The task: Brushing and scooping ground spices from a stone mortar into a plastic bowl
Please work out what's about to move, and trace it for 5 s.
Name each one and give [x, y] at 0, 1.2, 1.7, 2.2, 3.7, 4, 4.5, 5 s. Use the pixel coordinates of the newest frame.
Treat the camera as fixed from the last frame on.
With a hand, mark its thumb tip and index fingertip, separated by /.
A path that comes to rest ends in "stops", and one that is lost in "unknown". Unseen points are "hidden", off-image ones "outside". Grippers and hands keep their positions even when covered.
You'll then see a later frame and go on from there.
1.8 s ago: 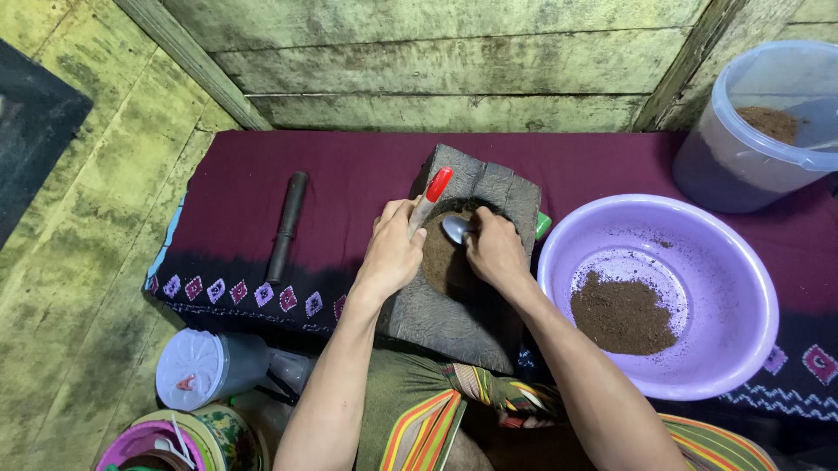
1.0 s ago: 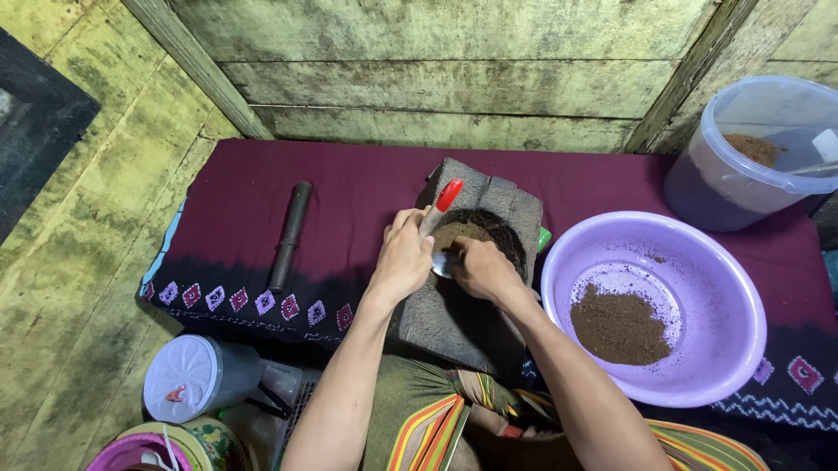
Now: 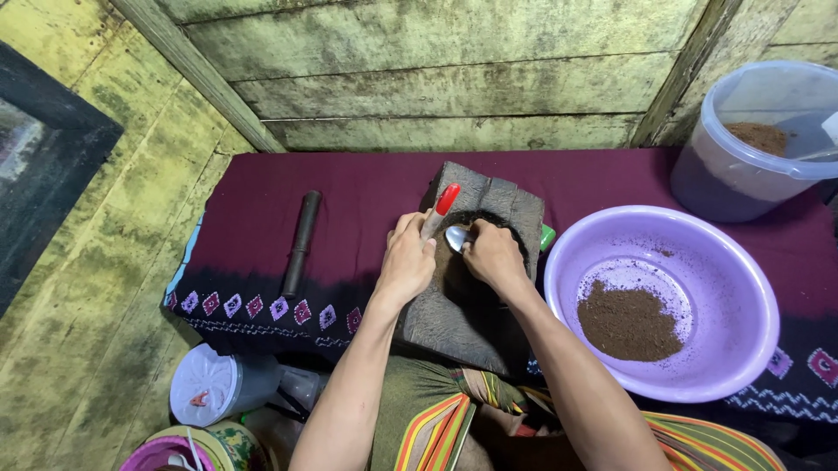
metal spoon: [461, 239] [459, 243] [449, 262] [448, 267] [453, 243] [452, 258] [451, 273] [457, 261]
right hand: [469, 244]/[471, 236] [471, 249]/[468, 243] [463, 266]/[461, 261] [453, 270]/[451, 265] [461, 250]/[461, 242] [459, 264]/[457, 259] [462, 274]/[457, 267] [471, 267]/[462, 262]

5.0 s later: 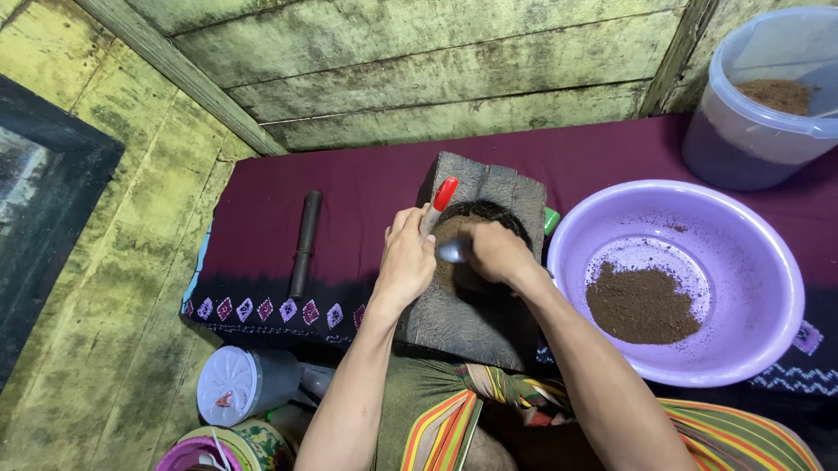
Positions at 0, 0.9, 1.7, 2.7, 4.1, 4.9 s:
metal spoon: [457, 251] [457, 246] [456, 259] [460, 265] [465, 235] [463, 244]
right hand: [471, 257]/[462, 252] [468, 248]/[459, 243] [468, 259]/[460, 257] [479, 256]/[469, 251] [480, 240]/[476, 227] [484, 241]/[474, 231]

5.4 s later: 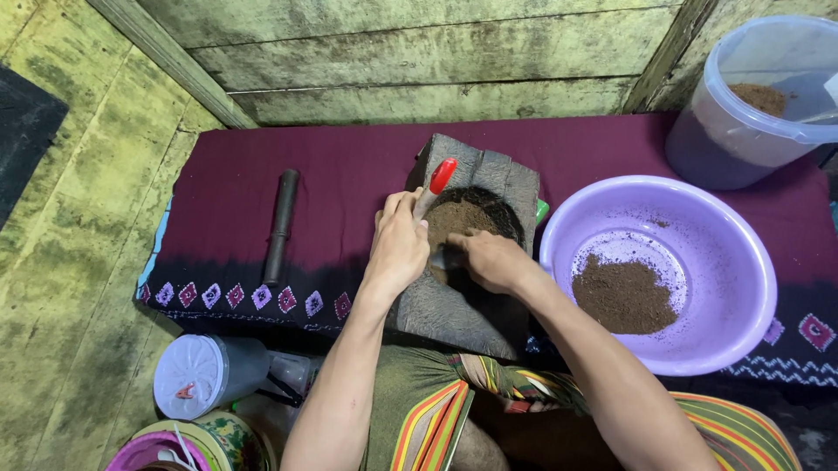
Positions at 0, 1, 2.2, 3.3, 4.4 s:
metal spoon: [445, 259] [444, 226] [440, 250] [448, 235] [446, 237]
right hand: [471, 254]/[449, 242] [457, 233]/[455, 219] [459, 243]/[445, 243] [469, 236]/[454, 220] [462, 237]/[452, 230]

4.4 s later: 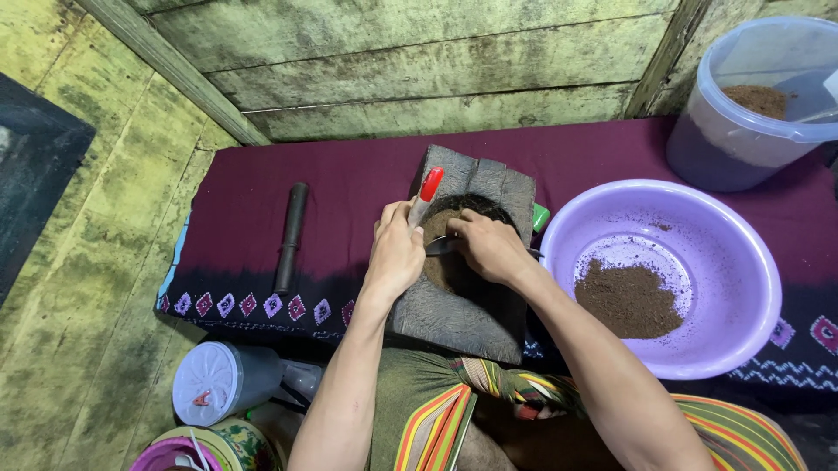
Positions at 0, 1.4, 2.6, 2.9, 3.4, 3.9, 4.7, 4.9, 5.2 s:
brush with red-tipped wooden handle: [418, 211] [420, 210] [436, 210] stops
metal spoon: [448, 245] [554, 218] [498, 237] [495, 240] [490, 231] [490, 233] [493, 238] [503, 260] [498, 230]
left hand: [419, 232]/[420, 210] [419, 230]/[418, 208] [432, 232]/[427, 213] [439, 231]/[434, 213] [435, 235]/[433, 213] [426, 239]/[432, 212] stops
right hand: [464, 244]/[454, 237] [496, 208]/[497, 208] [507, 238]/[505, 244] [503, 239]/[502, 245] [498, 244]/[498, 241] [498, 249]/[495, 245] [504, 245]/[502, 243] [511, 278]/[509, 275] [505, 239]/[504, 227]

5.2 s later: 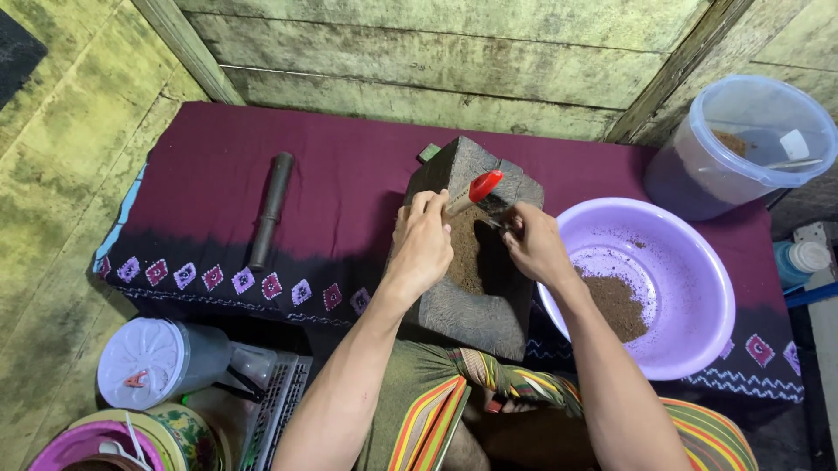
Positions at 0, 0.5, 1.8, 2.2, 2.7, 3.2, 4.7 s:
metal spoon: [501, 228] [498, 221] [502, 250] [573, 281] [496, 260] [494, 237] [480, 265]
right hand: [507, 237]/[507, 226] [498, 229]/[500, 219] [518, 254]/[508, 243] [518, 242]/[510, 241] [516, 268]/[512, 269] [498, 244]/[494, 239] [474, 280]/[473, 275]

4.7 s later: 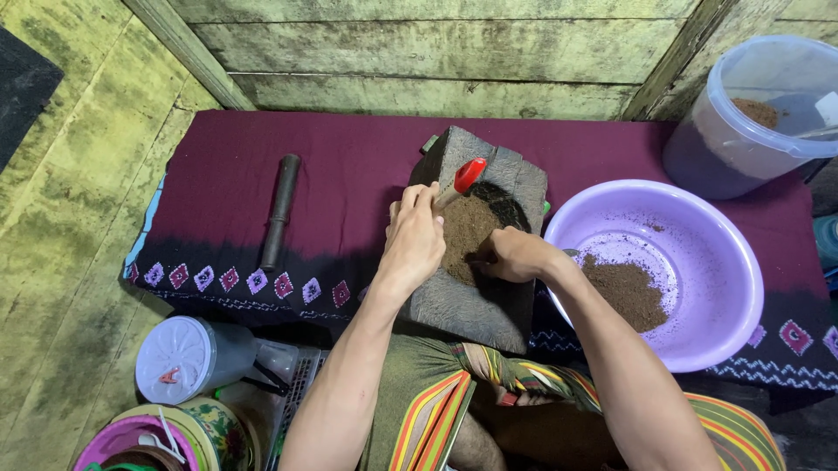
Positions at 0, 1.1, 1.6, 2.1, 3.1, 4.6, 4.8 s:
brush with red-tipped wooden handle: [445, 196] [510, 240] [532, 231] [635, 273] [637, 288] [425, 207] [424, 203]
metal spoon: [484, 258] [506, 218] [638, 241] [706, 267] [743, 275] [477, 229] [476, 250]
left hand: [438, 219]/[437, 192] [496, 270]/[502, 242] [531, 249]/[541, 224] [648, 298]/[662, 279] [662, 313]/[674, 296] [423, 215]/[425, 208] [420, 213]/[422, 202]
right hand: [478, 273]/[478, 268] [524, 228]/[509, 215] [645, 251]/[644, 239] [733, 270]/[706, 261] [779, 287]/[749, 273] [490, 228]/[490, 223] [489, 246]/[480, 247]

